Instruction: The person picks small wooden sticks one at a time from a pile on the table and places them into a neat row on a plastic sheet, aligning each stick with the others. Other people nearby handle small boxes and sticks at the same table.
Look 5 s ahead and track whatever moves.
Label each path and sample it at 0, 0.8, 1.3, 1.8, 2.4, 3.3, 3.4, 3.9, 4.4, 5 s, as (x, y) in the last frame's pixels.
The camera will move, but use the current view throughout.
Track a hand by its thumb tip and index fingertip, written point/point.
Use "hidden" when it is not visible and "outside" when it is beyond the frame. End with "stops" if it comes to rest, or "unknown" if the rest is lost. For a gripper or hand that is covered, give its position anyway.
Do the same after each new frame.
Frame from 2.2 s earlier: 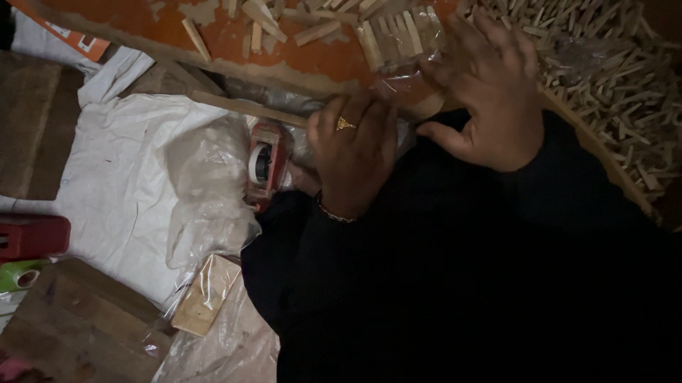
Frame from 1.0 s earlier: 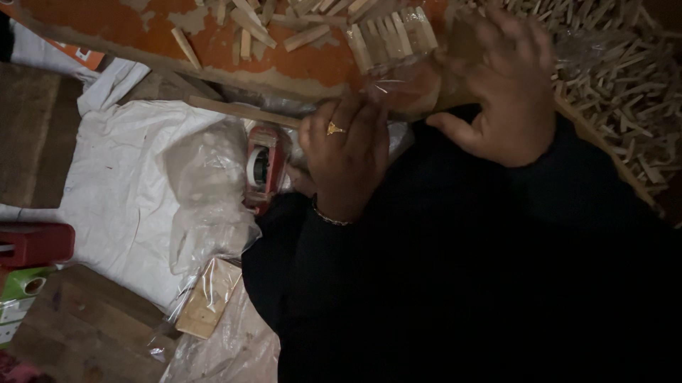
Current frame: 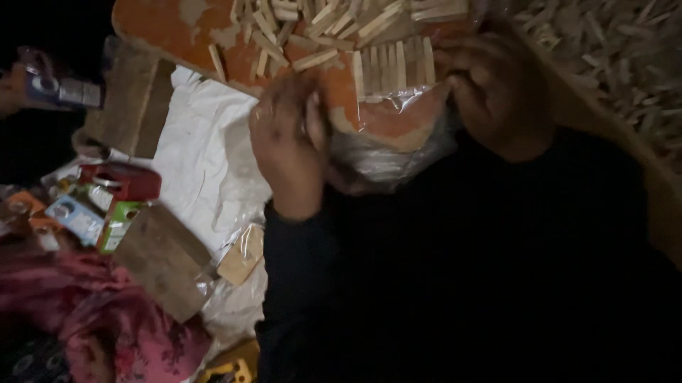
small wooden stick: hidden hidden hidden hidden (401, 171) (399, 171) (398, 163) (422, 129) (424, 121) (406, 130)
clear plastic packet with a row of wooden sticks: (395, 72) (395, 72) (395, 72) (395, 72) (395, 72) (395, 72) (395, 72) (395, 72) (395, 72) (386, 84)
left hand: (310, 101)/(306, 84) (273, 61)/(267, 55) unknown
right hand: (454, 76)/(447, 63) (455, 82)/(449, 65) (460, 82)/(453, 64) (461, 87)/(457, 64) (417, 188)/(406, 150) (446, 141)/(457, 131) (450, 124)/(465, 117) (427, 160)/(447, 120) (423, 135)/(433, 127) (435, 86)/(421, 72)

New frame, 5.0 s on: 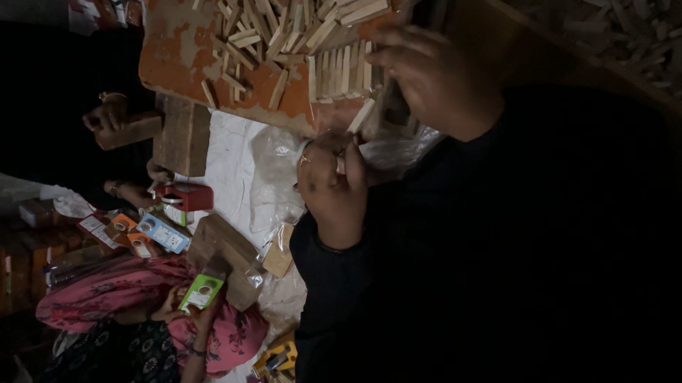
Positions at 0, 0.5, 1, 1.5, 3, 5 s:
small wooden stick: (361, 116) (360, 121) (362, 111) (339, 129) (336, 133) (332, 156)
left hand: (351, 141)/(346, 146) (353, 144)/(343, 157) (355, 135)/(345, 143) (339, 157)/(331, 157) (341, 158)/(329, 159) (345, 186)/(328, 175)
right hand: (392, 68)/(376, 57) (381, 77)/(378, 64) (379, 76)/(372, 61) (370, 126)/(388, 76) (380, 100)/(388, 90) unknown

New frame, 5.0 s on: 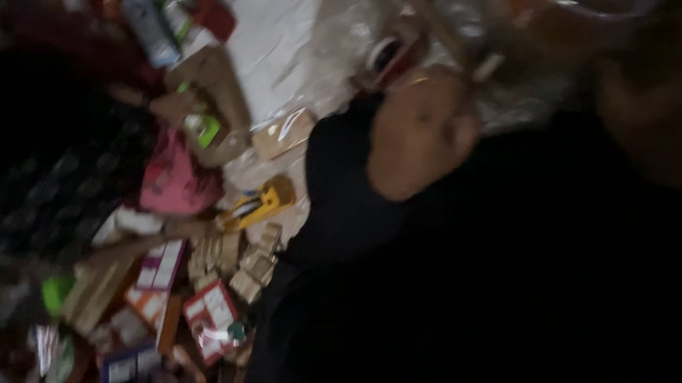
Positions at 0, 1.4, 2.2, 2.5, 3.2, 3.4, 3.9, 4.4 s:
small wooden stick: (487, 68) (512, 66) (586, 33) (583, 32) (572, 33) (569, 34) (578, 28) (572, 38)
left hand: (463, 113)/(466, 87) (483, 99)/(486, 95) (548, 64)/(556, 54) (543, 64)/(547, 60) (534, 60)/(524, 67) (533, 58)/(532, 54) (527, 67)/(540, 56) (558, 61)/(584, 27)

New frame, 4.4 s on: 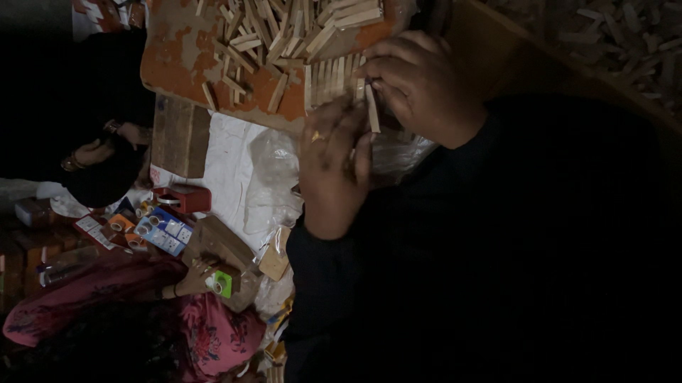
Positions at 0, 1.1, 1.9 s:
small wooden stick: (372, 109) (372, 95) (371, 94)
left hand: (367, 133)/(358, 112) (375, 118)/(357, 110) (369, 120)/(360, 109)
right hand: (377, 83)/(367, 77) (380, 129)/(394, 101) (379, 144)/(393, 111)

